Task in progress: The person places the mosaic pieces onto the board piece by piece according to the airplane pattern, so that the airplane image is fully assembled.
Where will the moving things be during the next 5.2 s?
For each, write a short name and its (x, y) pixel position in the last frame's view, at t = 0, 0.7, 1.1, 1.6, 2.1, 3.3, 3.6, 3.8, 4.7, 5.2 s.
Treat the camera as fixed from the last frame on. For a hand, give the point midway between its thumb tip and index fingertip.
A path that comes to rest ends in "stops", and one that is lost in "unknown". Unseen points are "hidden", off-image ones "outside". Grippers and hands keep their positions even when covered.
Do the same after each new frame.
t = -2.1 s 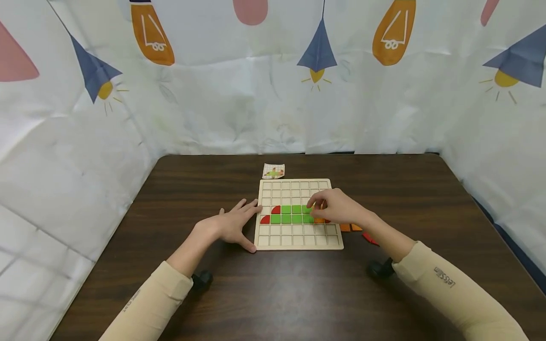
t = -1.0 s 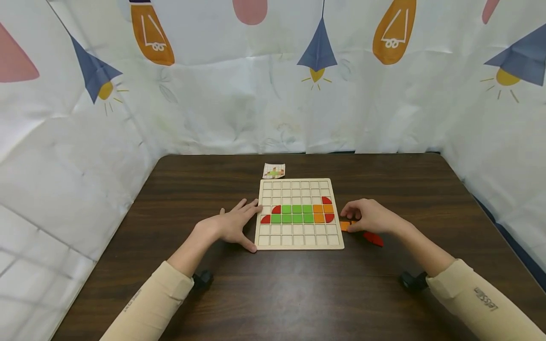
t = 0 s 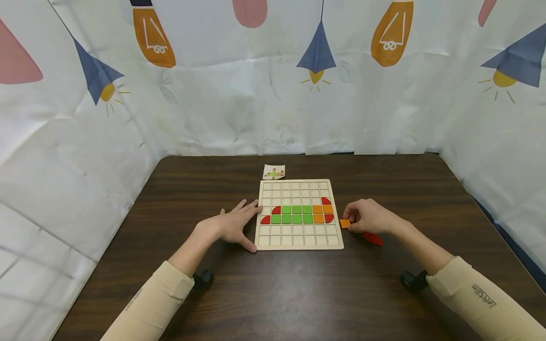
orange square tile: (345, 224) (338, 209) (328, 207) (313, 201) (301, 199) (296, 201) stops
right hand: (340, 226) (332, 213) (322, 210) (307, 203) (294, 202) (291, 202) (300, 202) (306, 205) (345, 220) (359, 231)

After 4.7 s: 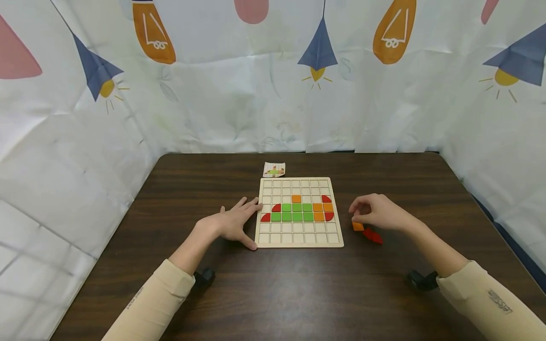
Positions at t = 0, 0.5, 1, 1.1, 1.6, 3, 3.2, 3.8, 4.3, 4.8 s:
red quarter-circle tile: (369, 234) (369, 233) (367, 227) (367, 224) (363, 212) (359, 207) (356, 205) (337, 199) (322, 194) (306, 192)
right hand: (345, 219) (359, 230) (360, 229) (360, 226) (359, 213) (354, 210) (351, 208) (332, 202) (317, 196) (300, 194)

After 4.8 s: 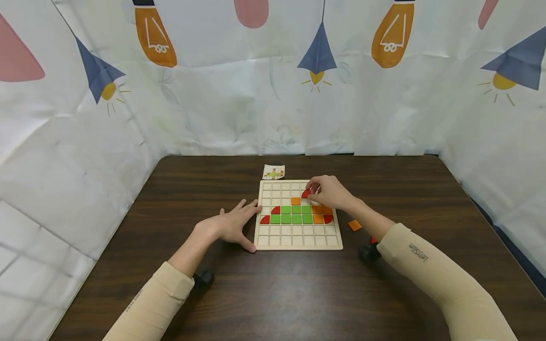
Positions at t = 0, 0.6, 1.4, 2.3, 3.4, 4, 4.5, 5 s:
orange square tile: (355, 225) (355, 225) (355, 225) (355, 225) (354, 224) (348, 219) (331, 219) (313, 223)
right hand: (299, 196) (292, 193) (291, 194) (320, 206) (350, 227) (343, 223) (327, 222) (308, 227)

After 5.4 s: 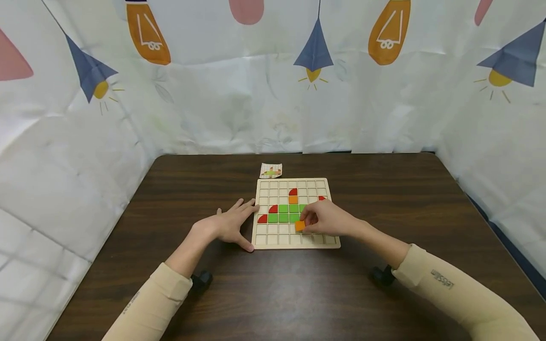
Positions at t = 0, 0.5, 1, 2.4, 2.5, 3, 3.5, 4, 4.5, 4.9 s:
red quarter-circle tile: hidden hidden hidden (373, 239) (373, 239) (367, 234) (369, 235) (361, 237) (354, 235) (340, 231)
right hand: (295, 229) (290, 231) (296, 229) (365, 241) (366, 243) (361, 236) (363, 236) (357, 240) (350, 239) (336, 235)

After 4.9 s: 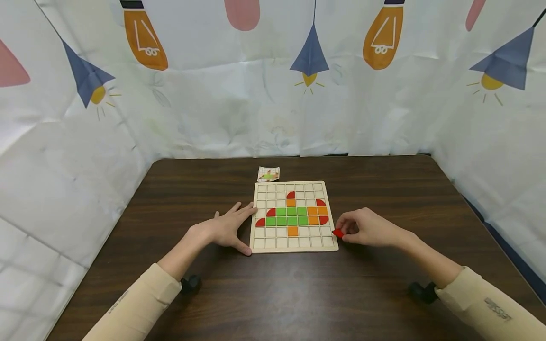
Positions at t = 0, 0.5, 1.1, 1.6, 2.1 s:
red quarter-circle tile: (338, 233) (317, 234) (301, 240) (297, 241) hidden
right hand: (333, 238) (313, 240) (295, 246) (291, 246) unknown

